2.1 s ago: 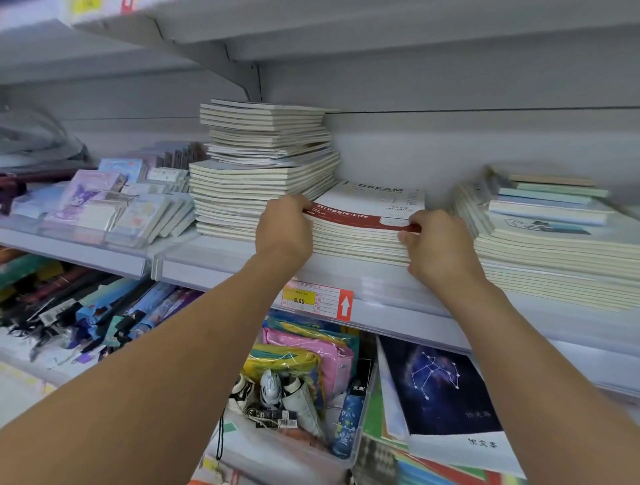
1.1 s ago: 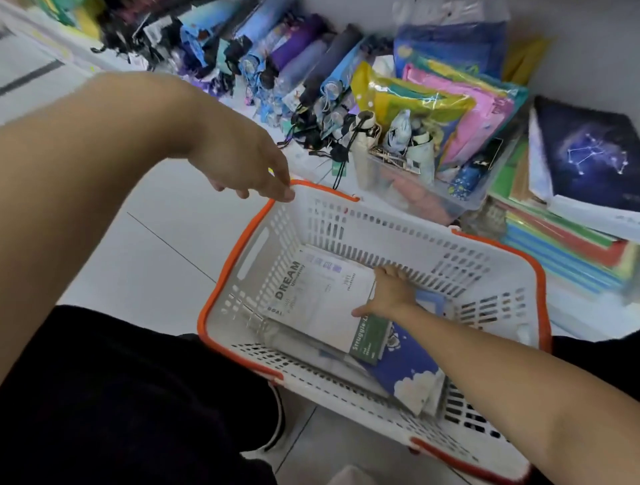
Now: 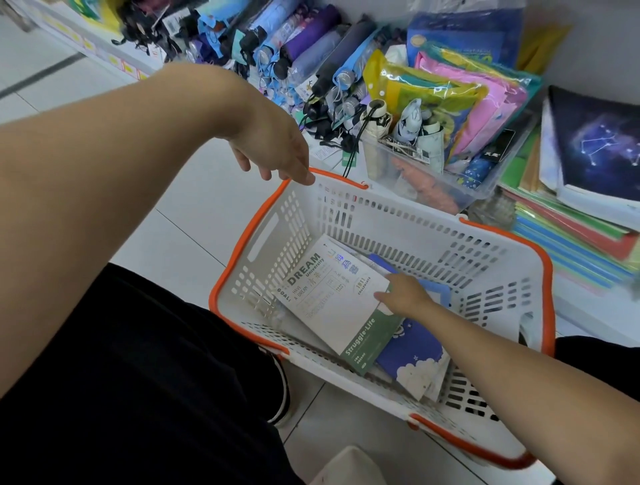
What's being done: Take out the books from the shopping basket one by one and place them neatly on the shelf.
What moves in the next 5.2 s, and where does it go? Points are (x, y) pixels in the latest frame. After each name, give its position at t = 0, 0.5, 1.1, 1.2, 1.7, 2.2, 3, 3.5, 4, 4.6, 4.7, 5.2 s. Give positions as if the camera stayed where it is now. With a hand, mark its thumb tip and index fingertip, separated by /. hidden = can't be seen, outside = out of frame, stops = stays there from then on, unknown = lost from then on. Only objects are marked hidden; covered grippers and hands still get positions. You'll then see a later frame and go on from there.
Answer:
white and green DREAM notebook: (340, 302) (341, 303) (362, 220) (381, 175) (284, 143) (262, 152) (262, 69) (408, 28) hidden outside outside hidden
pastel notebook with house illustration: hidden hidden (347, 300) (347, 300) (345, 293) (345, 298) (342, 56) outside outside outside outside outside
left hand: (315, 174)/(301, 171) (313, 175)/(300, 174) (306, 169)/(237, 181) (310, 152)/(240, 185) (276, 131)/(268, 115) (258, 132)/(254, 120) outside/(293, 36) outside outside outside outside (504, 7)/(481, 32)
right hand: (374, 294)/(384, 282) (372, 301)/(389, 297) (414, 230)/(401, 228) (426, 210)/(409, 205) (360, 294)/(378, 267) (381, 304)/(396, 300) (390, 135)/(377, 121) outside outside outside outside outside

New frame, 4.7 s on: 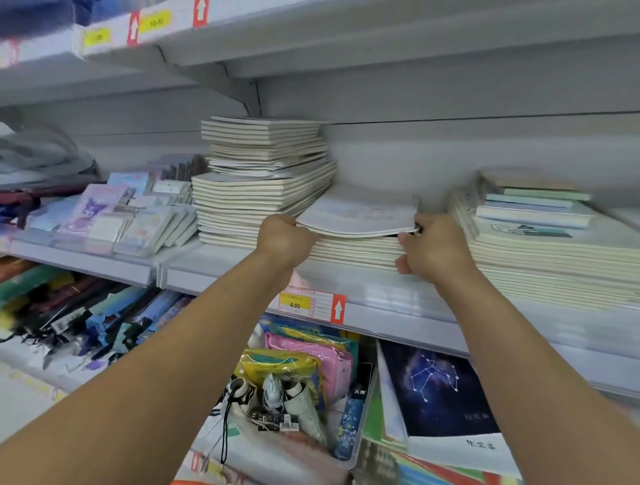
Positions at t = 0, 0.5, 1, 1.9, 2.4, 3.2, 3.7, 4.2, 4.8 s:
left hand: (317, 239)/(308, 229) (221, 419)/(219, 426) outside outside outside outside outside (25, 454)/(37, 473) (113, 335)/(134, 276)
right hand: (401, 240)/(406, 237) (225, 374)/(233, 372) outside outside outside outside outside/(267, 480) (173, 452)/(153, 448) (262, 295)/(258, 256)

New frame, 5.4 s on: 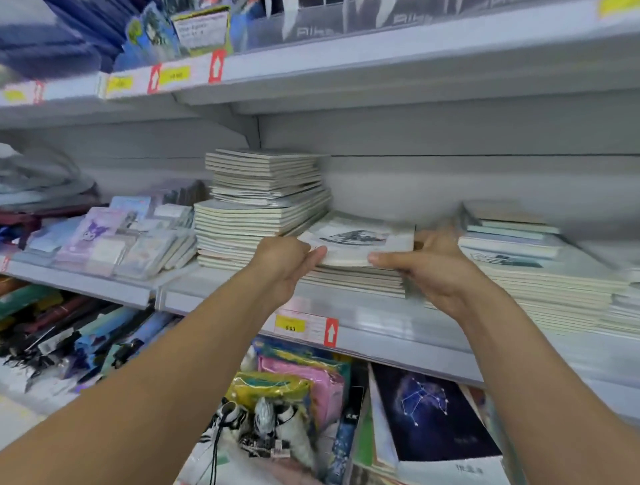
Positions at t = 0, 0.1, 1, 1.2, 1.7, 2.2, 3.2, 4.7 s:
gray and white mountain notebook: (358, 238) (359, 238) hidden hidden hidden hidden hidden (335, 245)
plain yellow notebook: outside outside outside outside outside outside outside (123, 316)
left hand: (306, 254)/(305, 246) (312, 252)/(305, 246) outside outside outside outside outside (132, 312)/(153, 287)
right hand: (367, 265)/(381, 250) (367, 272)/(386, 255) outside outside outside outside outside (299, 292)/(304, 264)

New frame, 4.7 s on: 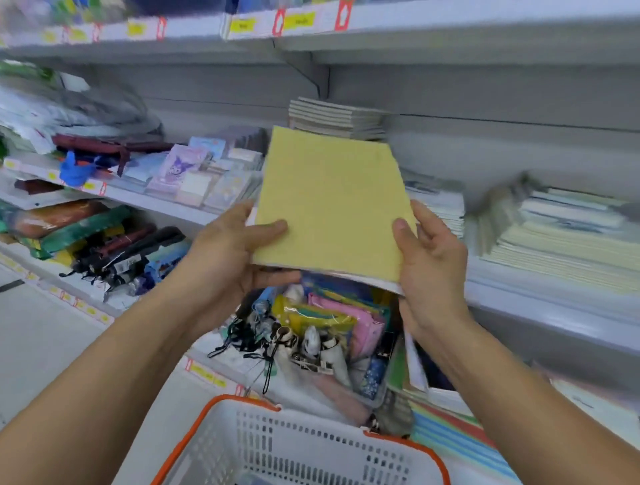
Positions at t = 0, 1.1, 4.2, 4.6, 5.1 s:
plain yellow notebook: (330, 205) (427, 180) hidden (404, 185) (404, 185)
blue-bordered cartoon notebook: hidden hidden (167, 400) (180, 376) (306, 367)
white notebook with small fox drawing: hidden hidden outside (244, 366) (266, 289)
left hand: (281, 220)/(285, 206) (391, 206)/(386, 201) (165, 393)/(145, 397) (155, 357)/(147, 363) (207, 259)/(242, 273)
right hand: (396, 224)/(398, 203) (447, 196)/(458, 194) outside (318, 354)/(306, 345) (325, 288)/(316, 265)

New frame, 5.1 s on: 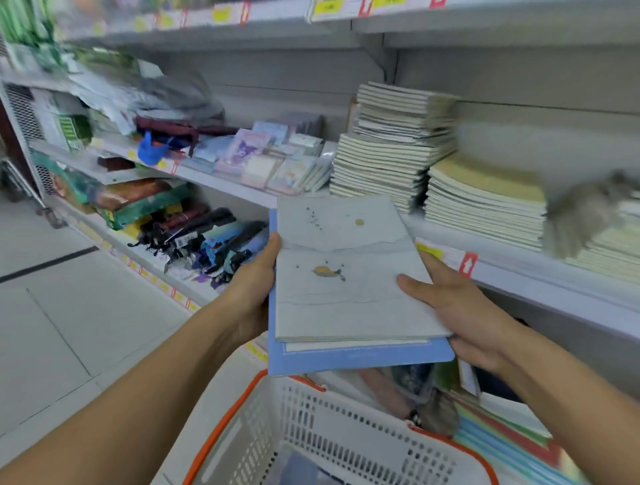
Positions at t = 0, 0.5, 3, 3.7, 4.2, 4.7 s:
blue-bordered cartoon notebook: (355, 354) (482, 229) hidden hidden hidden hidden
white notebook with small fox drawing: (350, 268) (511, 172) hidden hidden hidden hidden
gray notebook with desert picture: hidden hidden (306, 480) (261, 394) (243, 401) (228, 406)
pale blue cloud notebook: (305, 472) (305, 472) (305, 472) (305, 472) outside outside
left hand: (283, 237)/(311, 253) (423, 184)/(432, 193) (280, 412)/(255, 406) (281, 349)/(284, 379) unknown
right hand: (397, 275)/(387, 252) (549, 192)/(549, 172) (327, 460)/(328, 459) (262, 394)/(254, 381) outside outside

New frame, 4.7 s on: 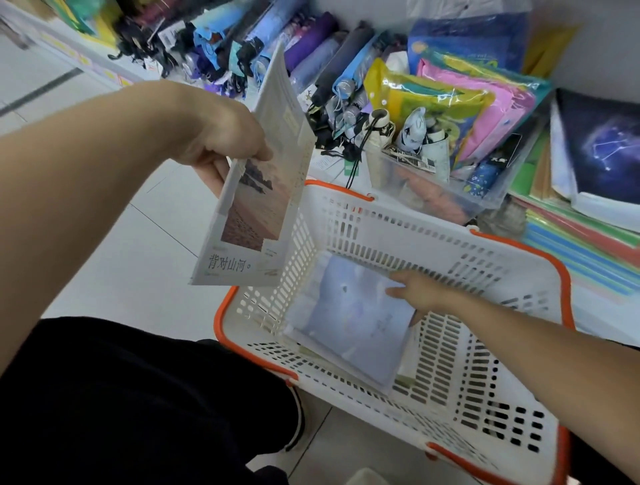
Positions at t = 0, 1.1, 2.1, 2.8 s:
gray notebook with desert picture: (260, 185) (301, 87) outside hidden
pale blue cloud notebook: (352, 318) outside hidden hidden
left hand: (265, 156)/(262, 173) outside outside outside
right hand: (385, 288)/(385, 283) outside outside unknown

